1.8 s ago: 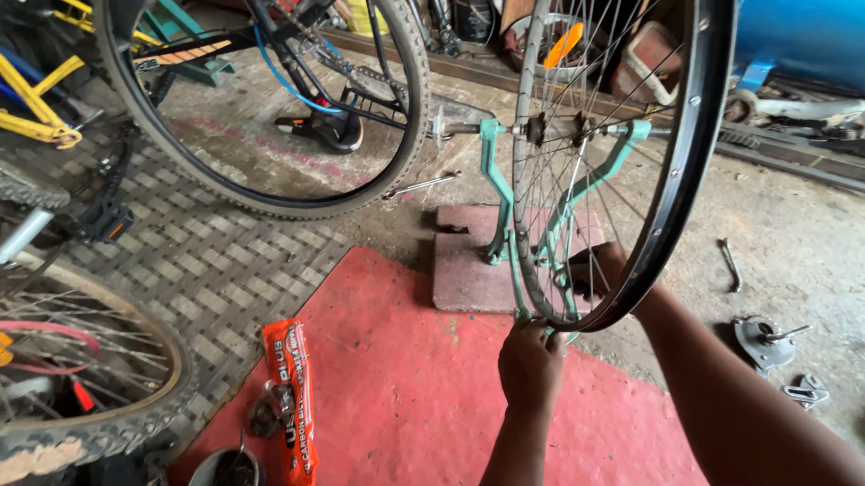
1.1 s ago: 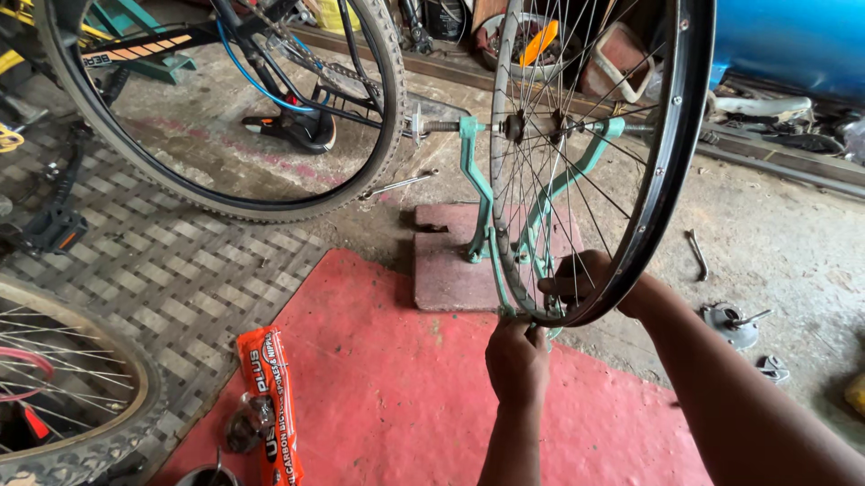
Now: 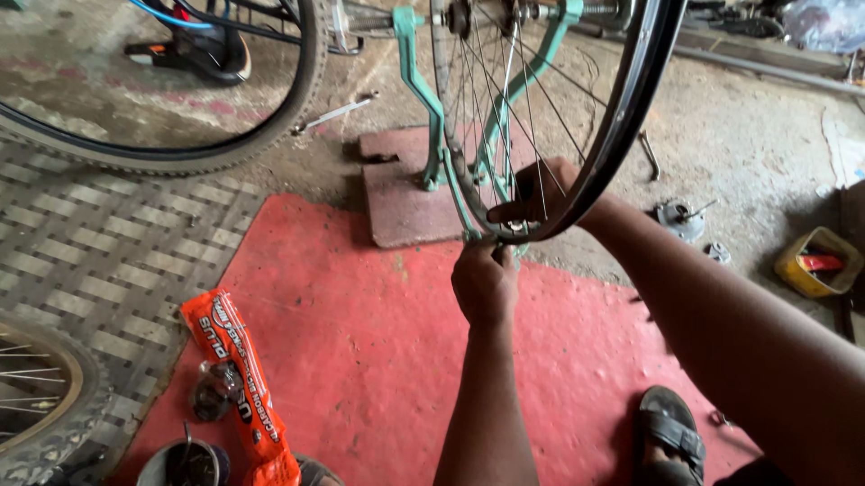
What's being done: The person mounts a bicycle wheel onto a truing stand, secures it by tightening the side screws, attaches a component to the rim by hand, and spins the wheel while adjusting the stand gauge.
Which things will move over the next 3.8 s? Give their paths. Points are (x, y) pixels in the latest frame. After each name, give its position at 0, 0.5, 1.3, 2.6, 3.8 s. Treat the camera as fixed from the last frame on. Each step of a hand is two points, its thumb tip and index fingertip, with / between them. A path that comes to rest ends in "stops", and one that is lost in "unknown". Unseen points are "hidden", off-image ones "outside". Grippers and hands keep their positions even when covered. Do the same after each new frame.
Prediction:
black bicycle wheel without tire: (530, 47) (525, 42) (534, 35) (534, 21) (531, 18)
right hand: (506, 227)/(502, 212) (496, 219)/(531, 206) (501, 215)/(531, 209) (500, 220)/(533, 205) (499, 198)/(504, 195)

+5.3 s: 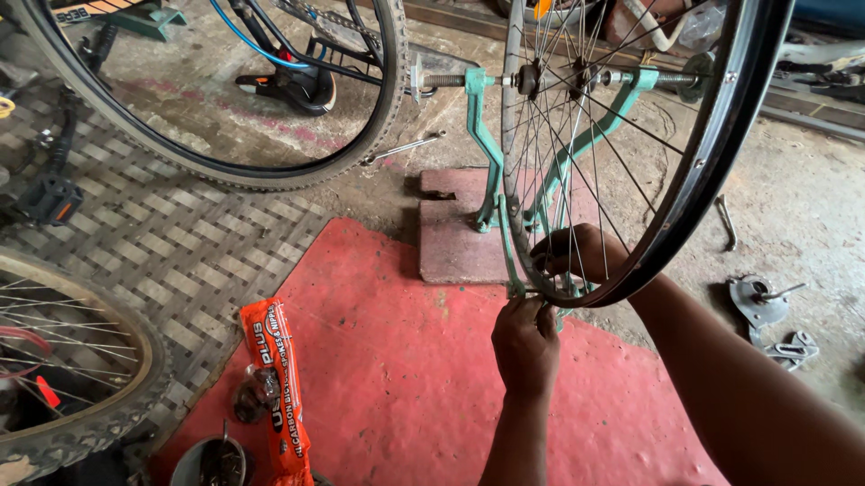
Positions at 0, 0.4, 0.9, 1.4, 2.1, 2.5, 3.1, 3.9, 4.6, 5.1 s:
black bicycle wheel without tire: (608, 88) (591, 91) (624, 83) (625, 85) (593, 70) (593, 70) (593, 70) (593, 70) (635, 73) (587, 83)
left hand: (550, 306)/(546, 309) (551, 313)/(547, 310) (632, 191)/(606, 209) (673, 214)/(640, 215) (489, 250)/(471, 247) (475, 103)/(480, 90) (494, 100)/(491, 97) (482, 278)/(473, 274) (715, 120)/(663, 147) (601, 291)/(572, 305)
right hand: (552, 270)/(538, 255) (560, 248)/(547, 236) (574, 280)/(574, 276) (571, 290)/(573, 282) (617, 194)/(613, 187) (607, 88)/(595, 63) (594, 92)/(588, 72) (574, 258)/(573, 257) (575, 283)/(572, 278) (568, 286)/(567, 287)

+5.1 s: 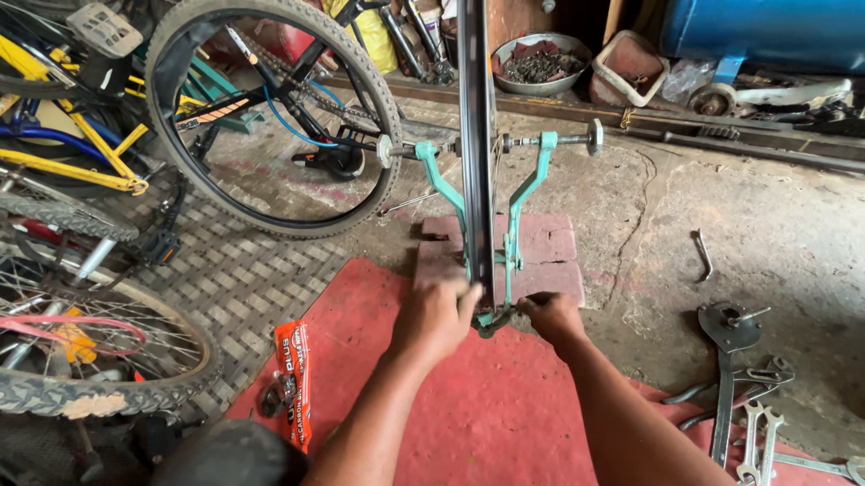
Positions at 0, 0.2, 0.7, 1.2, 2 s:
small metal spoke wrench: hidden hidden hidden (540, 277) (497, 290)
left hand: (477, 285)/(463, 297) (470, 321)/(459, 314) (478, 311)/(472, 309) (484, 311)/(473, 312) (496, 307)/(487, 301)
right hand: (521, 301)/(525, 304) (523, 300)/(529, 314) (520, 297)/(529, 316) (528, 284)/(528, 273) (497, 279)/(493, 275)

